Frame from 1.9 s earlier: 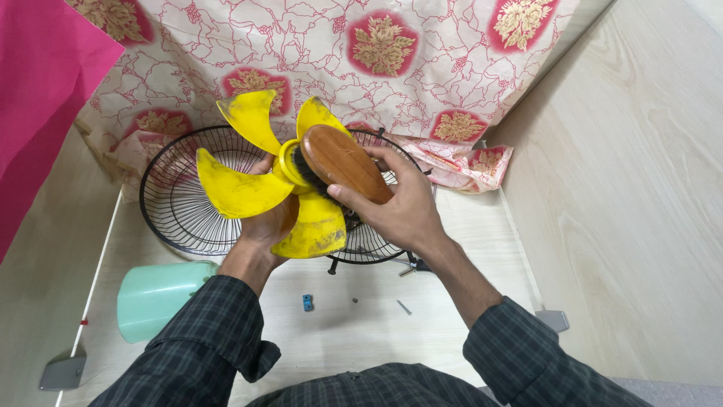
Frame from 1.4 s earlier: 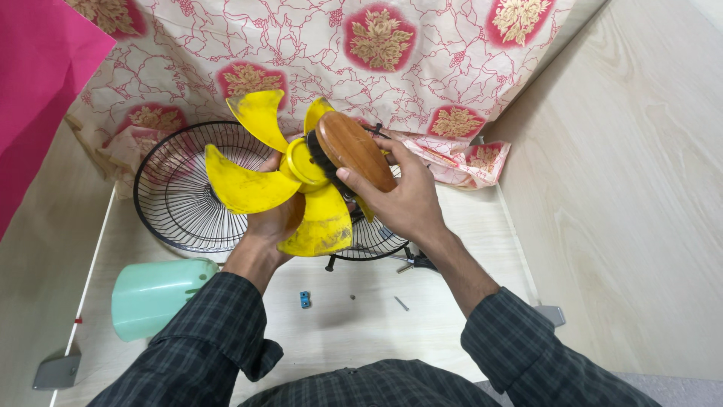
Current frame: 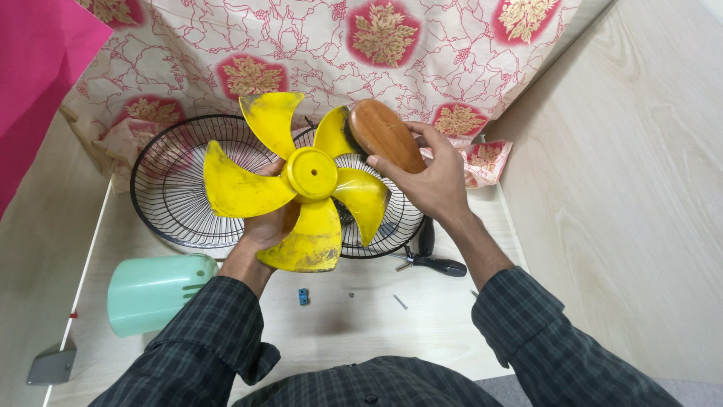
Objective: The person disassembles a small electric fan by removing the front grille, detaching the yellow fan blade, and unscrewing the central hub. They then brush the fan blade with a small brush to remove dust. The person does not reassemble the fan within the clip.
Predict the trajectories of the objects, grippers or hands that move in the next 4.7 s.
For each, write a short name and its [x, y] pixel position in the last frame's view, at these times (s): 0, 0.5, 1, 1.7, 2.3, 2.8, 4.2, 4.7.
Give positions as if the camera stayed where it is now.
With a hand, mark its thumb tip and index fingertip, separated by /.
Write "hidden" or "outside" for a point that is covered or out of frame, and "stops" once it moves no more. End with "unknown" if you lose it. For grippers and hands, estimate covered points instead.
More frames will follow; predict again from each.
yellow fan blade: [311, 174] [306, 174] [316, 183] [311, 173] [307, 174] [304, 174] [300, 158] [301, 157]
wooden brush: [387, 139] [395, 145] [402, 155] [414, 161] [426, 146] [418, 158] [377, 161] [436, 148]
left hand: [296, 172]/[309, 157] [284, 172]/[292, 154] [294, 174]/[309, 162] [291, 168]/[311, 155] [289, 172]/[299, 153] [278, 173]/[296, 156] [264, 165]/[298, 151] [280, 158]/[308, 150]
right hand: [371, 163]/[402, 128] [371, 169]/[400, 124] [363, 183]/[377, 124] [368, 183]/[387, 127] [378, 166]/[408, 121] [372, 173]/[398, 120] [353, 180]/[381, 137] [413, 157]/[446, 143]

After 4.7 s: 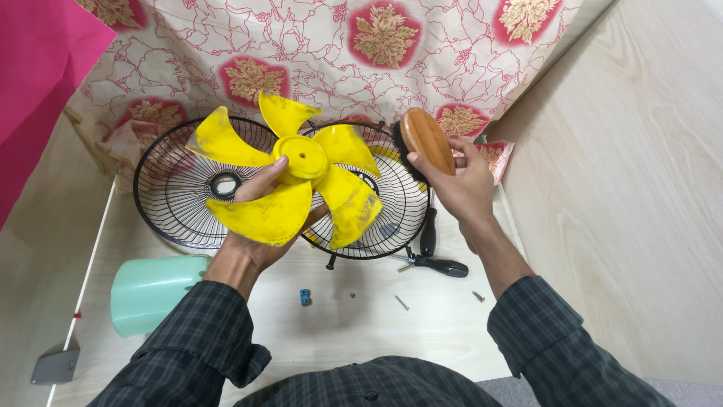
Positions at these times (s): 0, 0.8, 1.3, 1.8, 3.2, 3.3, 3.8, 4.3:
yellow fan blade: [300, 158] [287, 151] [297, 155] [297, 154] [331, 144] [347, 145] [468, 127] [493, 157]
wooden brush: [429, 147] [475, 236] [483, 248] stops
left hand: [279, 159]/[307, 151] [267, 159]/[290, 153] [278, 160]/[299, 153] [277, 159]/[299, 153] [313, 152]/[338, 152] [330, 155]/[350, 152] [347, 185]/[342, 165] [315, 175]/[316, 172]
right hand: [413, 158]/[446, 143] [455, 230]/[485, 231] [442, 199]/[434, 190] [471, 169]/[503, 151] [443, 144]/[412, 164] [423, 161]/[392, 157] [502, 155]/[489, 143] [522, 188]/[510, 178]

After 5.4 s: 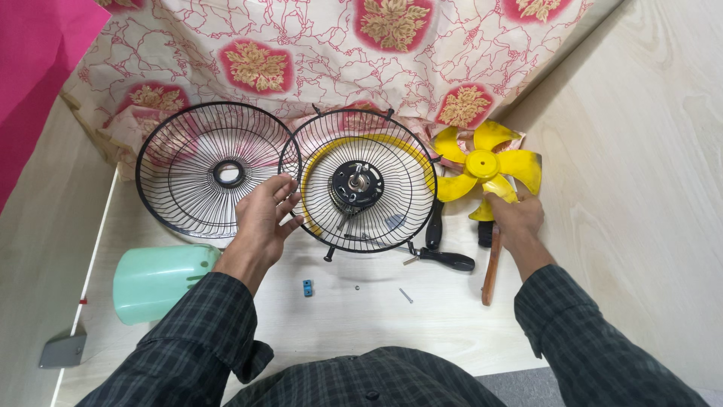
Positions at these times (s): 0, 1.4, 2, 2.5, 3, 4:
black-handled screwdriver: [435, 224] [475, 187] [469, 137] [404, 161] [398, 158] [391, 163]
left hand: [285, 180]/[291, 180] [306, 217]/[305, 211] [317, 199]/[270, 171] [341, 208]/[341, 194] [340, 209]/[342, 198] [350, 206]/[349, 199]
right hand: [488, 195]/[506, 186] [477, 172]/[473, 184] [469, 118]/[464, 135] [393, 151]/[397, 168] [385, 153]/[393, 161] [376, 159]/[391, 167]

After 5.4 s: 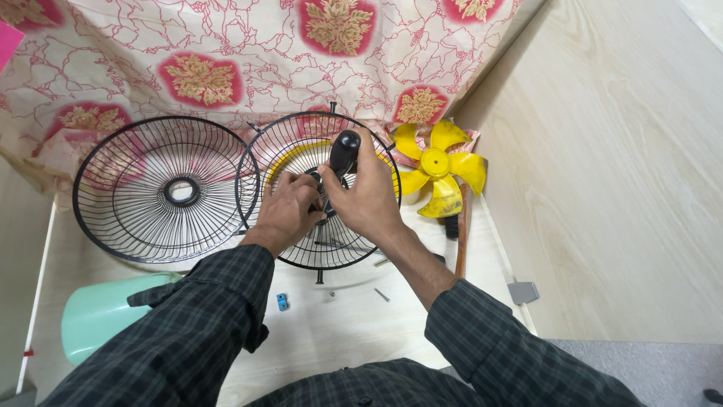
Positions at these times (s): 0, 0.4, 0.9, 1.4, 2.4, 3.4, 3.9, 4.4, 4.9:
black-handled screwdriver: [341, 161] [341, 158] [341, 166] [348, 166] [361, 163] [338, 164] [340, 159] stops
right hand: [319, 166]/[339, 138] [324, 167]/[341, 140] [325, 173]/[341, 155] [326, 175]/[349, 149] [339, 166]/[361, 128] [310, 157]/[332, 149] [316, 154]/[336, 144] [316, 154]/[337, 143] [320, 151]/[342, 141]

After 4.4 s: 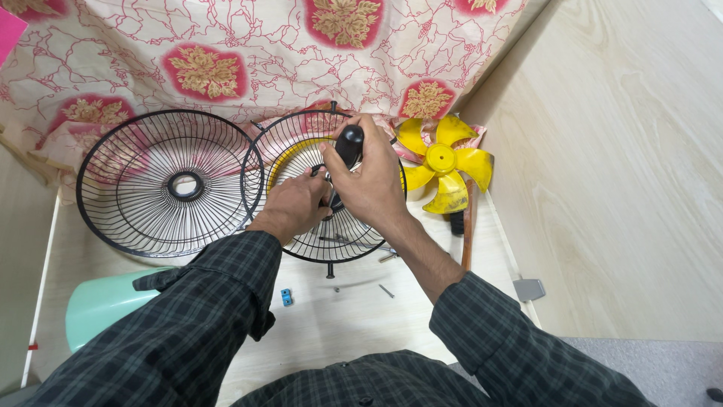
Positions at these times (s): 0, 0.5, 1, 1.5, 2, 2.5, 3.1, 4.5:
black-handled screwdriver: [347, 151] [349, 151] [351, 150] [352, 151] [351, 151] [332, 155] [334, 155] [344, 152]
right hand: [323, 148]/[344, 136] [327, 144]/[349, 134] [328, 143]/[351, 133] [328, 142]/[352, 134] [329, 143]/[353, 135] [319, 167]/[326, 135] [311, 156]/[332, 135] [331, 155]/[322, 111]

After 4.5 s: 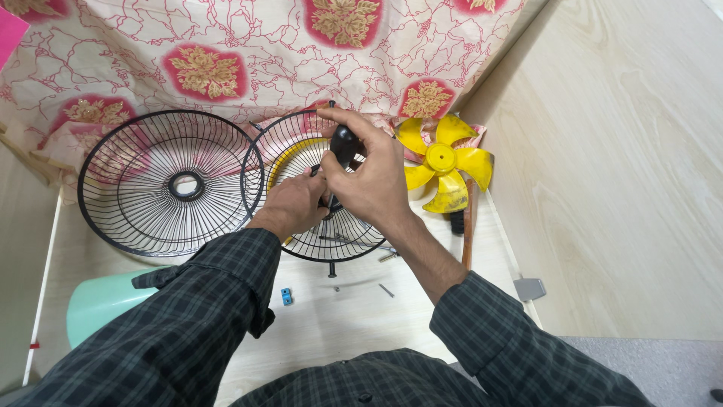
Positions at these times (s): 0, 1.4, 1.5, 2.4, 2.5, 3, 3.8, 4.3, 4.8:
right hand: [329, 153]/[321, 110] [329, 154]/[323, 108] [328, 153]/[322, 108] [319, 154]/[316, 112] [309, 149]/[313, 108] [311, 140]/[320, 109] [313, 146]/[317, 110] [331, 130]/[334, 106] [336, 135]/[335, 132]

